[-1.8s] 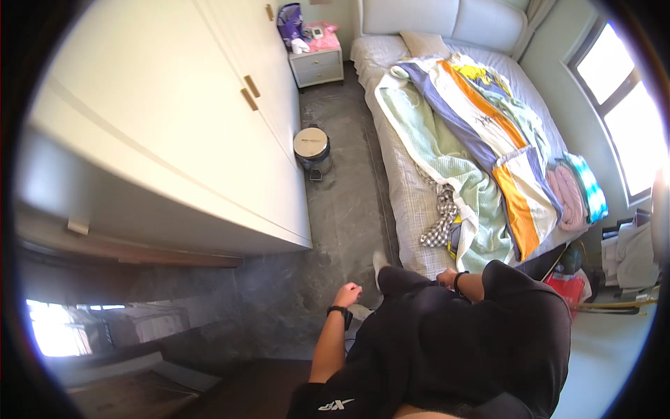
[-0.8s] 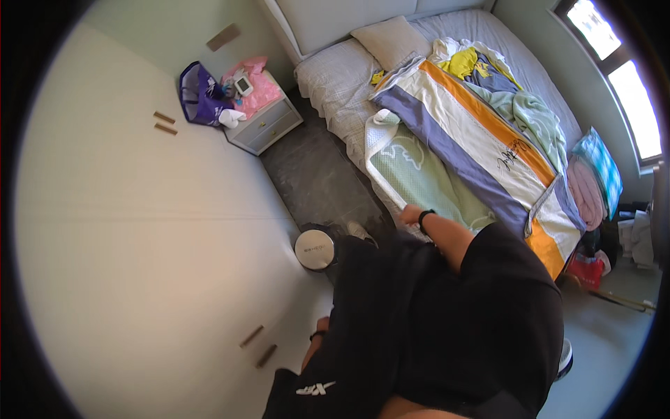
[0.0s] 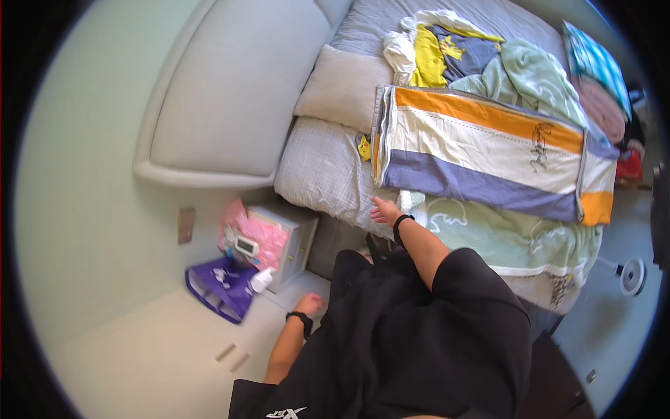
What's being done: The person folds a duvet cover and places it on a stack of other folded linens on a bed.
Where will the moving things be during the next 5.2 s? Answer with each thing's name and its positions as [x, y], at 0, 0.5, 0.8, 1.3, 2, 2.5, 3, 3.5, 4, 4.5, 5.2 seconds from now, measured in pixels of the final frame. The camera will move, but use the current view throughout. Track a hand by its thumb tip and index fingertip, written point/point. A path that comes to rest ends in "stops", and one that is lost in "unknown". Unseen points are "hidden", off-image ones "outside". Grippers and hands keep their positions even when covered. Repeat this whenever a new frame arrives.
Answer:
orange, white and purple striped duvet cover: [490, 147] [486, 153] [479, 146] [501, 188] [442, 159] [470, 176] [509, 179] [531, 176] [535, 165] stops
left hand: [323, 300]/[320, 299] [288, 196]/[287, 195] [308, 148]/[309, 153] [408, 157]/[419, 175] [307, 125]/[307, 125] [347, 115]/[348, 114] [474, 89]/[474, 91] [570, 152]/[568, 150] [437, 248]/[432, 241] [525, 294]/[520, 290] [598, 318]/[597, 315]
right hand: [374, 199]/[376, 205] [384, 167]/[382, 169] [379, 165]/[377, 169] [371, 221]/[370, 224] [321, 240]/[333, 242] [375, 255]/[379, 245] [466, 261]/[472, 253] [541, 254]/[546, 254] [424, 345]/[423, 347] [534, 332]/[532, 330] [548, 350]/[546, 351]

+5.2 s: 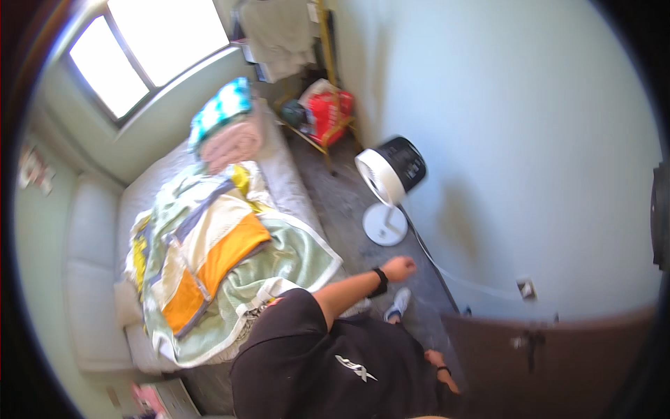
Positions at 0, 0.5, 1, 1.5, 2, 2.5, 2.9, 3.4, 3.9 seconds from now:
orange, white and purple striped duvet cover: [209, 249] [209, 249] [209, 249] [214, 258] [219, 254] [216, 251] [217, 253] [216, 250] [229, 201]
left hand: [414, 268]/[412, 267] [306, 316]/[301, 318] [303, 261]/[306, 268] [281, 244]/[282, 257] [272, 245]/[284, 247] [284, 239]/[289, 240] [286, 229]/[289, 232] [266, 228]/[266, 232] [266, 173]/[264, 179]
right hand: [426, 346]/[427, 349] [410, 254]/[411, 256] [309, 189]/[311, 191] [281, 170]/[284, 171] [229, 190]/[228, 188] [240, 176]/[243, 174] [247, 179]/[250, 178] [232, 179]/[238, 178] [226, 117]/[226, 122]

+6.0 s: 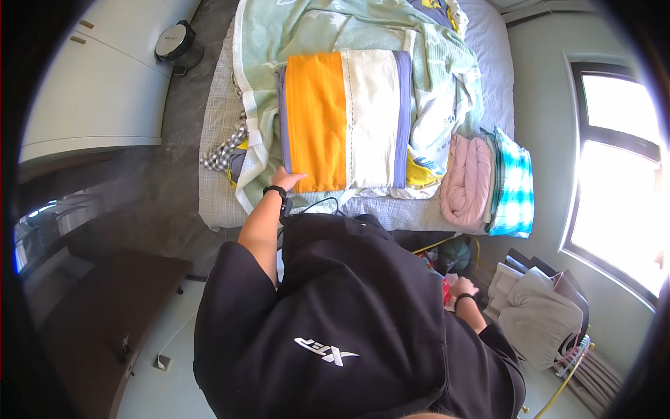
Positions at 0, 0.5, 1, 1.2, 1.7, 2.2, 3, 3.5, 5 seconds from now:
orange, white and purple striped duvet cover: [343, 120] [339, 121] [334, 139] [331, 140] [328, 135] [335, 134] [437, 238] [514, 278] [515, 186]
left hand: [301, 174]/[288, 170] [300, 178]/[291, 183] [291, 196]/[282, 199] [260, 121]/[257, 119] [263, 98]/[264, 98] [270, 100]/[271, 95] [290, 161]/[279, 144] [507, 178]/[517, 151] [503, 214]/[506, 196]
right hand: [454, 284]/[459, 282] [511, 162]/[510, 163] [394, 146]/[403, 134] [396, 107]/[397, 102] [398, 88]/[393, 91] [389, 106]/[389, 97] [486, 266]/[493, 257] [513, 307]/[521, 301] [520, 212]/[516, 213]

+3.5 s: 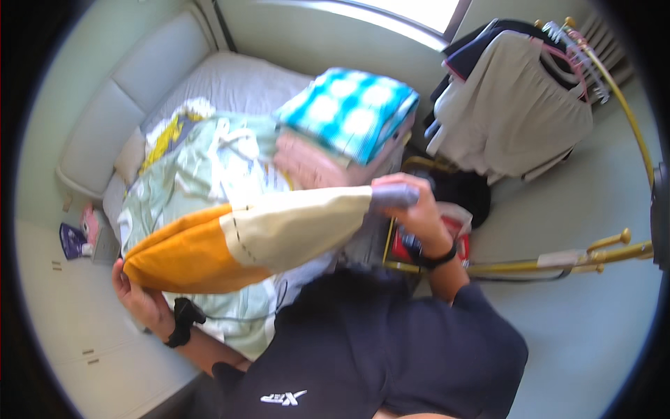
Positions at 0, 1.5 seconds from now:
orange, white and purple striped duvet cover: [262, 236] [350, 104]
left hand: [128, 273]/[119, 263] [366, 133]/[350, 124]
right hand: [377, 209]/[375, 190] [391, 100]/[394, 104]

